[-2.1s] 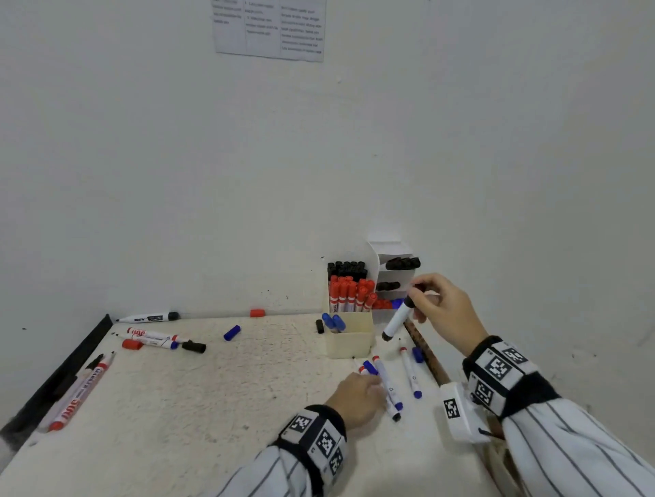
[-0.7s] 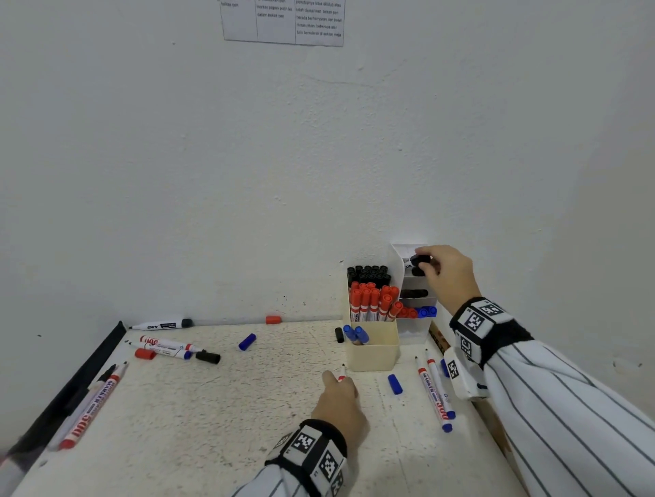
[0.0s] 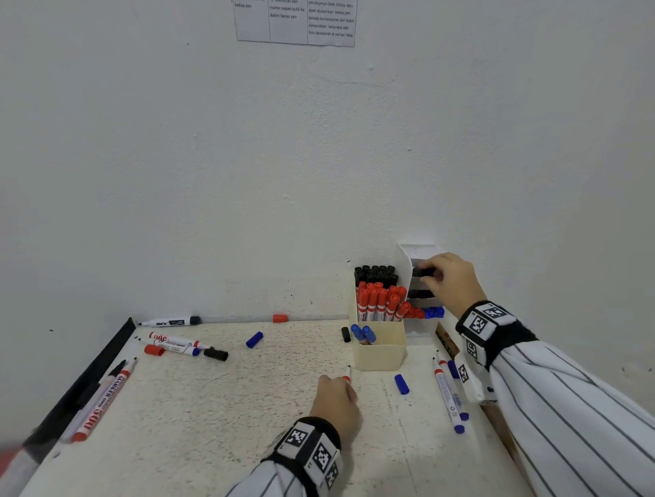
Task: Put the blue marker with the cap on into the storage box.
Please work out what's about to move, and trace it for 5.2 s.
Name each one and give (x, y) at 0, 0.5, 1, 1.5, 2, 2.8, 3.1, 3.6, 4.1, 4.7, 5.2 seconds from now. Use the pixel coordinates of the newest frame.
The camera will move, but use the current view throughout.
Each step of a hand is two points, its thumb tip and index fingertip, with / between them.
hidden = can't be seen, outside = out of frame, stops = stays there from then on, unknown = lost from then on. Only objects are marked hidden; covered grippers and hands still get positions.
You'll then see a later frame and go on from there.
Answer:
black marker with red band: (347, 379) (334, 393) (318, 405) (290, 408) (244, 402) (250, 385) (255, 385) (281, 393) (308, 400) (343, 425) (373, 411)
black marker cap: (346, 334) (346, 334) (346, 334) (346, 334) (346, 334) hidden hidden (307, 366) (334, 376) (364, 412) (382, 402)
blue marker cap: (401, 384) (401, 384) (401, 384) (397, 385) (303, 346) (294, 328) stops
left hand: (348, 400)/(357, 398) (327, 389)/(325, 371) (319, 404)/(310, 381) (290, 403)/(290, 385) (244, 399)/(246, 382) (243, 393)/(248, 384) (249, 398)/(251, 388) (280, 404)/(281, 390) (303, 410)/(309, 397) (353, 427)/(352, 425) (374, 403)/(377, 424)
right hand: (428, 277)/(421, 268) (434, 283)/(422, 268) (442, 297)/(430, 279) (395, 396)/(386, 387) (312, 349)/(301, 351) (324, 348)/(331, 340) (327, 350)/(330, 349) (309, 366)/(301, 358) (339, 374)/(330, 369) (359, 386)/(373, 421) (379, 386)/(386, 408)

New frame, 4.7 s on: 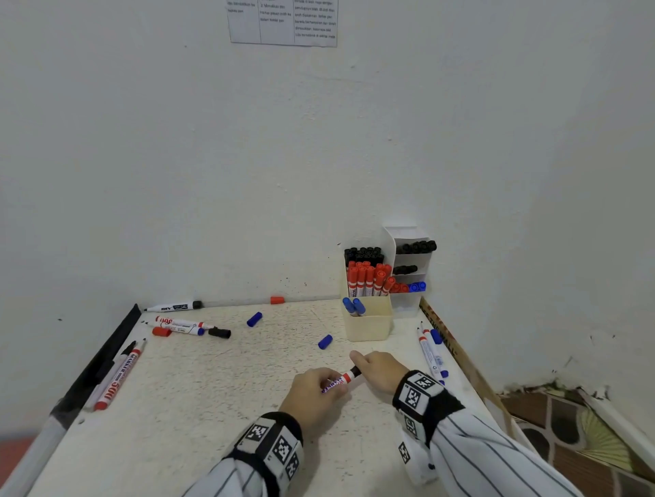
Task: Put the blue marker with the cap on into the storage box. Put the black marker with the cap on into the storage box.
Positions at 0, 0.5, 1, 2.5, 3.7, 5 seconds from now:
black marker with red band: (338, 382) (363, 369) (352, 368) (339, 244) (426, 238) hidden
black marker cap: (356, 371) (372, 362) (364, 353) (328, 232) (421, 222) hidden
blue marker cap: (325, 341) (325, 341) (409, 383) hidden hidden hidden
left hand: (347, 382)/(345, 382) (364, 362)/(367, 379) (356, 360)/(359, 367) (331, 234)/(336, 230) (427, 229)/(430, 211) (421, 330)/(417, 331)
right hand: (351, 350)/(364, 378) (368, 348)/(375, 367) (403, 387)/(397, 385) (419, 355)/(433, 341) (421, 366)/(433, 357) (438, 351)/(440, 353)

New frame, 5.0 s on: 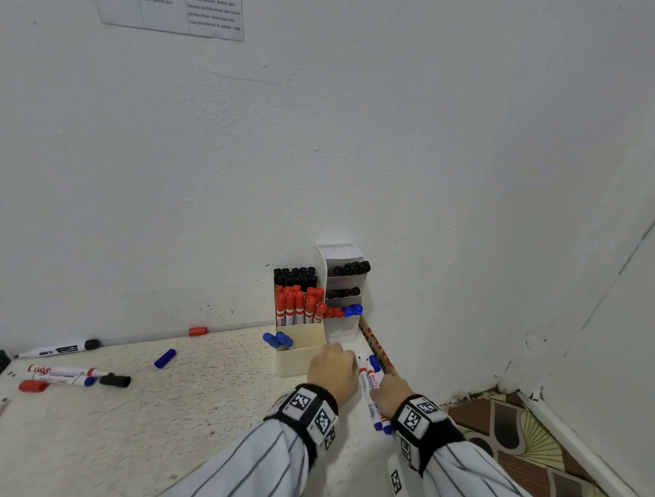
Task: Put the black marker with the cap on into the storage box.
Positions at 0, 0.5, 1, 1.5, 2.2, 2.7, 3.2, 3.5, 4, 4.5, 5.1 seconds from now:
blue marker cap: hidden hidden (345, 366) (319, 382) (289, 388) (293, 299) (292, 323) (291, 335) stops
blue marker with red band: (369, 398) (327, 388) (319, 386) (300, 394) (278, 398) (305, 318) (301, 336) (299, 338) stops
blue marker with red band: (376, 391) (360, 404) (360, 404) (360, 404) (360, 404) (370, 380) (372, 382) (383, 362) (395, 359) (388, 362) (348, 385)
blue marker cap: (375, 363) (375, 363) (375, 363) (375, 363) (375, 363) (375, 363) (375, 363) (375, 363) hidden hidden (328, 407)
left hand: (355, 362)/(352, 361) (331, 369)/(328, 374) (315, 384)/(315, 384) (298, 392)/(302, 394) (287, 386)/(297, 400) (301, 304)/(305, 291) (291, 324)/(302, 315) (340, 361)/(347, 349) (382, 376)/(388, 351) (364, 377)/(371, 364) (334, 393)/(326, 391)
right hand: (374, 384)/(377, 383) (353, 376)/(345, 382) (351, 362)/(343, 357) (320, 371)/(323, 374) (290, 361)/(290, 392) (373, 392)/(378, 359) (375, 394)/(381, 377) (383, 364)/(387, 372) (396, 364)/(398, 369) (390, 370)/(393, 373) (358, 381)/(359, 393)

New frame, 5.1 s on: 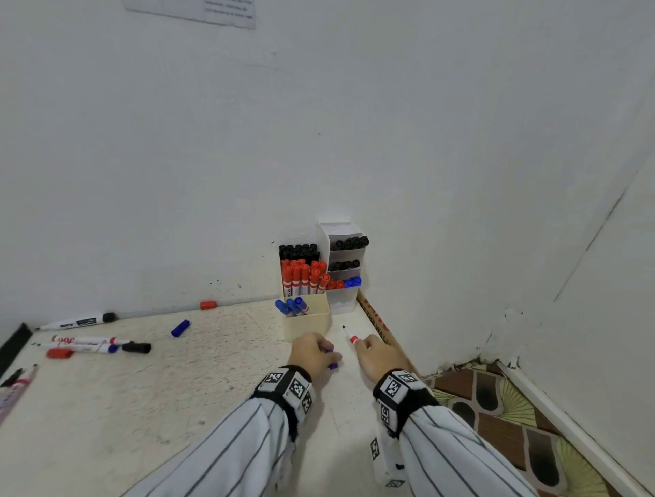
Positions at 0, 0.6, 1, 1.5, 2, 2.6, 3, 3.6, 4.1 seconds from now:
blue marker with red band: (354, 339) (273, 375) (229, 388) (197, 390) (155, 397) (250, 279) (298, 292) (300, 299) (281, 302)
blue marker cap: (334, 365) (252, 369) hidden hidden hidden (276, 262) (308, 283) (309, 296) (290, 299)
red marker with white barrel: (14, 392) (14, 392) (14, 392) (14, 392) (14, 392) (14, 394) (40, 404) (115, 403) (112, 404)
white marker with black tip: (7, 385) (7, 385) (7, 385) (7, 385) (7, 385) (7, 385) (0, 411) (26, 416) (91, 387)
left hand: (339, 352)/(332, 351) (263, 371)/(265, 358) (222, 359)/(230, 370) (180, 355)/(195, 368) (161, 355)/(173, 366) (10, 425)/(10, 419) (40, 428)/(32, 435) (112, 397)/(106, 392) (109, 397)/(107, 391)
right hand: (361, 339)/(361, 351) (282, 370)/(286, 380) (235, 381)/(237, 384) (189, 388)/(191, 386) (166, 384)/(166, 402) (267, 270)/(266, 254) (307, 287)/(297, 282) (300, 301)/(301, 284) (282, 300)/(275, 291)

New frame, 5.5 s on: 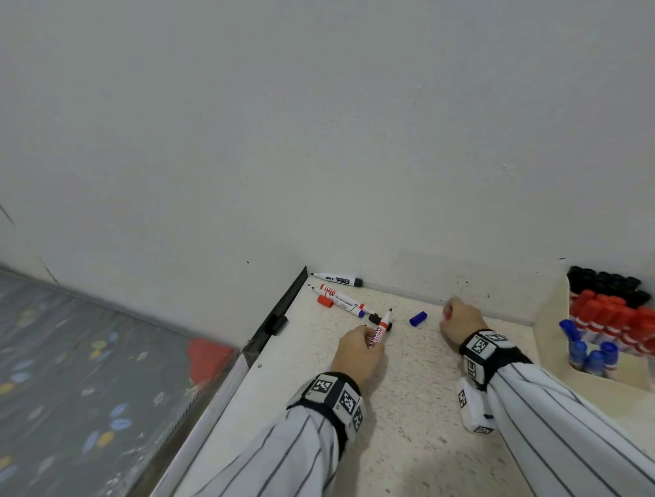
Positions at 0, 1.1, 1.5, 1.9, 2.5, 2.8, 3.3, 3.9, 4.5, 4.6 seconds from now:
red marker with white barrel: (380, 332) (399, 345) (407, 345) (493, 298) (646, 278) outside outside outside outside outside
red marker cap: hidden (422, 331) (422, 333) (519, 273) outside outside outside outside outside outside
white marker with black tip: hidden (344, 351) (367, 359) (391, 366) (382, 353) (397, 337) (412, 349) (414, 355) stops
left hand: (383, 341)/(384, 337) (411, 347)/(409, 336) (411, 344)/(422, 348) (397, 377)/(392, 350) (392, 339)/(386, 334) (400, 324)/(396, 316) (415, 335)/(409, 327) (420, 339)/(415, 334) stops
right hand: (446, 321)/(445, 314) (417, 310)/(428, 339) (416, 312)/(422, 337) (509, 270)/(504, 271) outside outside outside outside outside outside

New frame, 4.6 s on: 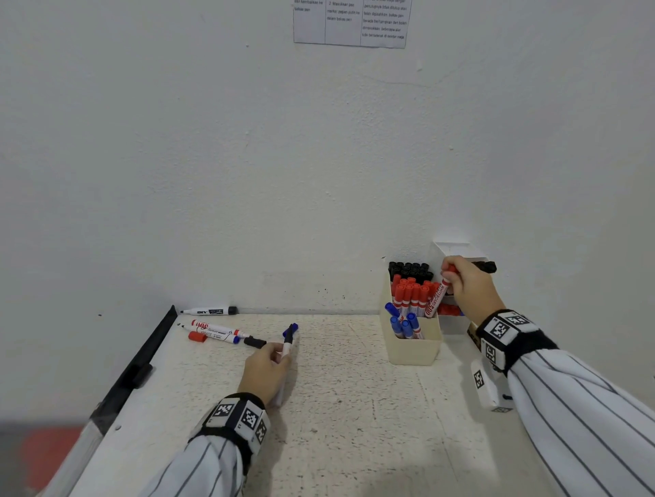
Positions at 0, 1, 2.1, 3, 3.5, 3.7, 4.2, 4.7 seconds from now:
red marker with white barrel: (438, 294) (411, 278) (400, 291) (406, 299) hidden hidden hidden hidden
red marker cap: (449, 270) (420, 254) (403, 271) (404, 279) hidden hidden hidden hidden
white marker with black tip: (283, 366) (283, 368) (283, 367) (283, 366) (285, 367) (284, 367) (284, 367) (266, 354)
left hand: (288, 350)/(285, 345) (289, 350)/(287, 346) (290, 347)/(287, 344) (290, 347)/(287, 344) (290, 348)/(287, 344) (291, 348)/(287, 345) (291, 348)/(287, 345) (270, 342)/(267, 343)
right hand: (449, 272)/(441, 272) (414, 254)/(413, 248) (399, 274)/(403, 270) (405, 280)/(399, 284) (434, 293)/(429, 285) (436, 290)/(430, 286) (426, 294)/(414, 281) (395, 291)/(401, 279)

